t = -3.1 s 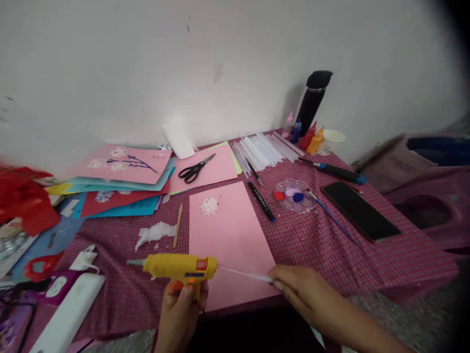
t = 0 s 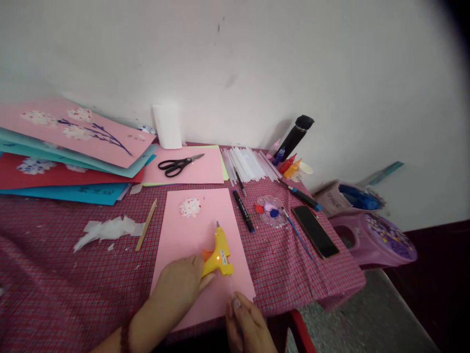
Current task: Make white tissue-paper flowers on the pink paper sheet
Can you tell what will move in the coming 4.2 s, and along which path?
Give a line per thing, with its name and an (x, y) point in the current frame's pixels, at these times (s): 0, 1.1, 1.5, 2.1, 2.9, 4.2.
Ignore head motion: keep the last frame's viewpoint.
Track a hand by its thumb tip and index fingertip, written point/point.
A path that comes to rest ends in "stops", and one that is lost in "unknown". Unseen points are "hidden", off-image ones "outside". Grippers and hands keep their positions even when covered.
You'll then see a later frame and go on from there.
left hand: (211, 272)/(199, 269) (208, 275)/(196, 273) (205, 277)/(195, 274) (206, 278)/(194, 277) (208, 277)/(196, 278) (209, 278)/(198, 274)
right hand: (237, 300)/(230, 299) (230, 294)/(218, 308) (229, 292)/(219, 313) (229, 284)/(220, 302) (229, 299)/(221, 329) (228, 298)/(221, 323)

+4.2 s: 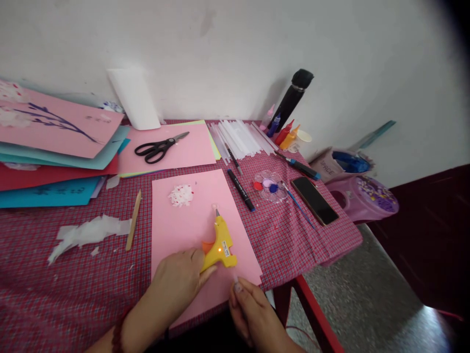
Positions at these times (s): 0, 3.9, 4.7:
yellow hot glue gun: (222, 245) outside outside
flat wooden stick: (134, 220) (134, 220) (131, 231)
small white tissue scrap: hidden (74, 219) (45, 214)
left hand: (213, 264)/(201, 261) (67, 224)/(63, 232) (37, 215)/(35, 213)
right hand: (234, 282)/(230, 305) (230, 272)/(224, 278) (133, 215)/(134, 215)

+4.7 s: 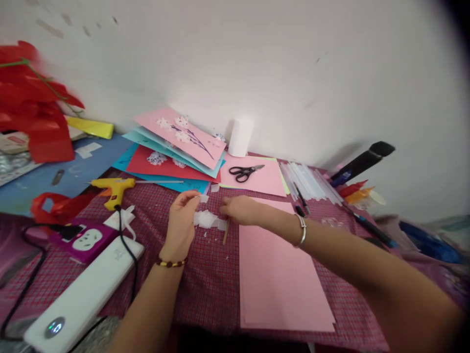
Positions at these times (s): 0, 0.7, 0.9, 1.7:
flat wooden stick: (226, 228) (287, 258) (319, 289) (335, 285)
small white tissue scrap: (203, 198) (216, 213) (218, 217) hidden
left hand: (202, 198)/(198, 196) (217, 210)/(215, 213) (220, 211)/(218, 216) (218, 186)/(213, 191)
right hand: (229, 217)/(226, 217) (289, 265)/(286, 271) (310, 290)/(305, 296) (332, 288)/(319, 294)

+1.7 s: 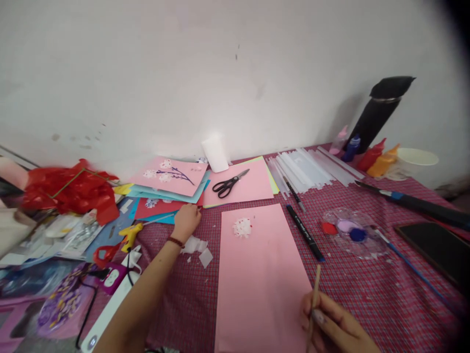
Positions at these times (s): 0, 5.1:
flat wooden stick: (314, 306) (354, 268)
white tissue pack: (215, 154) (124, 339)
left hand: (197, 210)/(197, 215) outside/(116, 310)

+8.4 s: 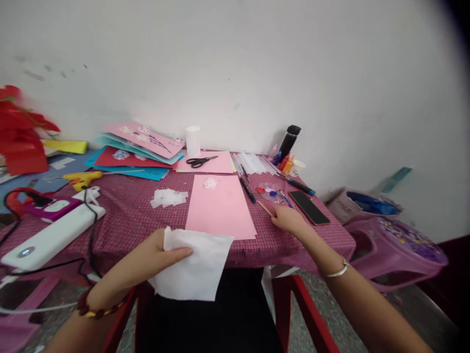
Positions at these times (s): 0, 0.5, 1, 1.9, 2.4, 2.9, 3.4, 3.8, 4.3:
flat wooden stick: (267, 211) (260, 226) (255, 246) (241, 250) (230, 204) (227, 189) (237, 190) (226, 198) (227, 201)
white tissue sheet: (192, 265) (210, 278) (207, 275) (220, 272) (192, 231) (207, 210) (207, 209) (206, 216) (207, 212)
left hand: (193, 251)/(194, 254) (207, 264)/(206, 270) (208, 259)/(206, 257) (211, 269)/(210, 280) (215, 212)/(204, 219) (210, 189)/(206, 188) (213, 207)/(213, 207) (216, 206)/(214, 212) (215, 192)/(213, 199)
right hand: (274, 217)/(274, 217) (255, 235)/(251, 241) (245, 262)/(254, 265) (228, 269)/(228, 269) (222, 214)/(221, 215) (217, 192)/(221, 193) (229, 190)/(227, 189) (224, 201)/(225, 201) (222, 204)/(219, 204)

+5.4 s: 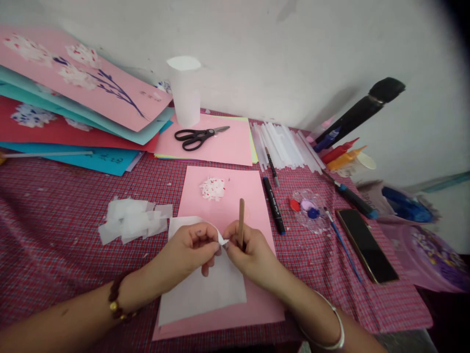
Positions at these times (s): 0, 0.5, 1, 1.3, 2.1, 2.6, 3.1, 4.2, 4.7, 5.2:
flat wooden stick: (241, 226) (241, 225) (281, 236) (269, 270) (276, 231) (299, 242) (275, 256) (347, 284) (264, 223) (242, 229)
white tissue sheet: (203, 275) (203, 272) (202, 271) (203, 272) (204, 277) (203, 275) (201, 279) (234, 288) (222, 280) (221, 266)
left hand: (221, 247)/(218, 247) (220, 243)/(216, 248) (222, 233)/(219, 241) (223, 239)/(221, 252) (217, 248)/(216, 257) (222, 256)/(221, 271) (221, 260)/(218, 274) (234, 268)/(205, 303) (221, 244)/(207, 252) (225, 259)/(214, 263)
right hand: (227, 246)/(225, 242) (224, 247)/(223, 240) (248, 228)/(233, 225) (221, 246)/(221, 240) (235, 231)/(235, 237) (270, 231)/(255, 232) (235, 245)/(225, 246) (287, 265)/(257, 256) (255, 240)/(252, 234) (244, 247)/(245, 249)

